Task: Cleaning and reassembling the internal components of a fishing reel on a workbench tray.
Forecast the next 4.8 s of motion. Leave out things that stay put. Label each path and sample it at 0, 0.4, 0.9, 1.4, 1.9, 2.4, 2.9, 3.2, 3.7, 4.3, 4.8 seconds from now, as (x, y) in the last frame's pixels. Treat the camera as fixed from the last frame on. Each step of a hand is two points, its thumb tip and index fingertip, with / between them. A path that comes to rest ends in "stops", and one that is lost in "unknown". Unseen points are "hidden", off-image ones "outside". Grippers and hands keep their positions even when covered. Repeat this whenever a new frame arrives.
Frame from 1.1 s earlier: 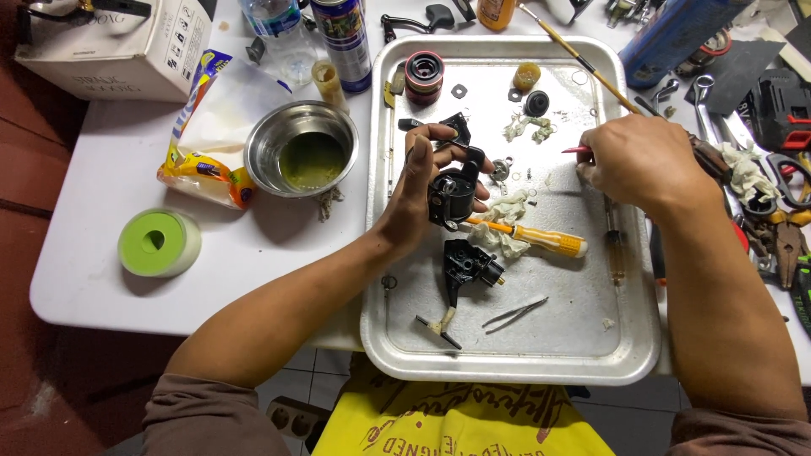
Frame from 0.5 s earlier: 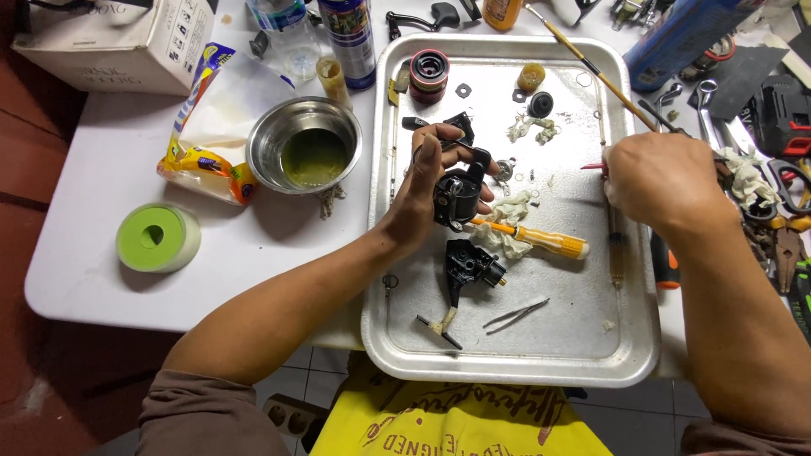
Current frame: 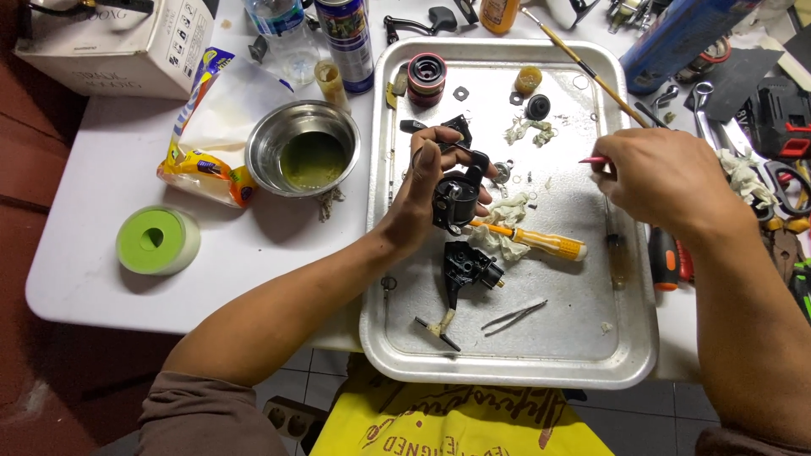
thin pink-handled brush: (594, 160) (515, 231) (504, 264) (511, 290) (514, 293) (518, 291) (523, 294) (508, 305) (501, 312) (511, 315) (489, 322)
left hand: (433, 151)/(455, 145) (427, 193)/(448, 146) (419, 188)/(447, 146) (414, 203)/(444, 146) (416, 209)/(447, 150) (415, 214)/(446, 153) (411, 205)/(450, 151) (413, 207)/(451, 152) (415, 205)/(454, 152) (404, 198)/(448, 148) (399, 190)/(441, 144)
right hand: (600, 178)/(608, 177) (488, 256)/(478, 236) (489, 262)/(464, 237) (487, 276)/(455, 248) (486, 281)/(455, 259) (488, 278)/(454, 259) (477, 276)/(462, 258) (468, 275)/(463, 254) (462, 283)/(451, 257) (469, 286)/(453, 250) (462, 278)/(447, 253)

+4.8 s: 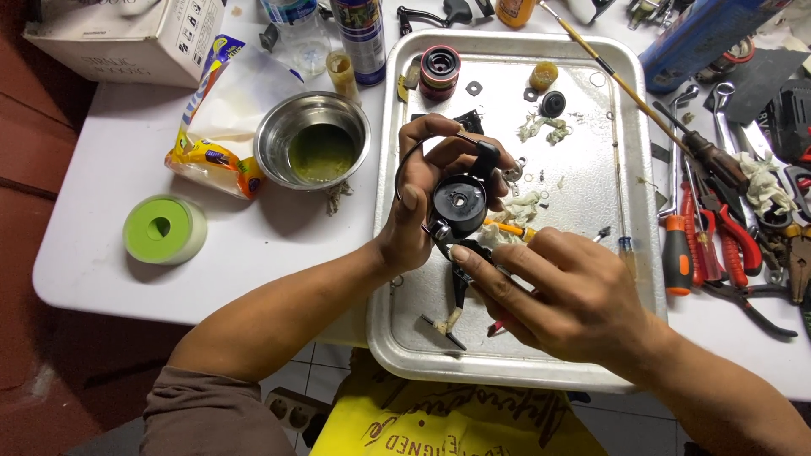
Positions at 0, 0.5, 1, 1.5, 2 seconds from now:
black fishing reel rotor with bail wire: (459, 201) (457, 208) (462, 216) (468, 225) (468, 228)
thin pink-handled brush: (499, 326) (514, 330) (515, 328) (520, 326) (657, 288)
left hand: (413, 189)/(456, 143) (412, 206)/(454, 149) (422, 221)/(464, 153) (435, 220)/(479, 166) (441, 202)/(493, 168)
right hand: (472, 280)/(458, 254) (482, 290)/(467, 258) (475, 297)/(453, 272) (481, 294)/(456, 273) (703, 295)/(598, 261)

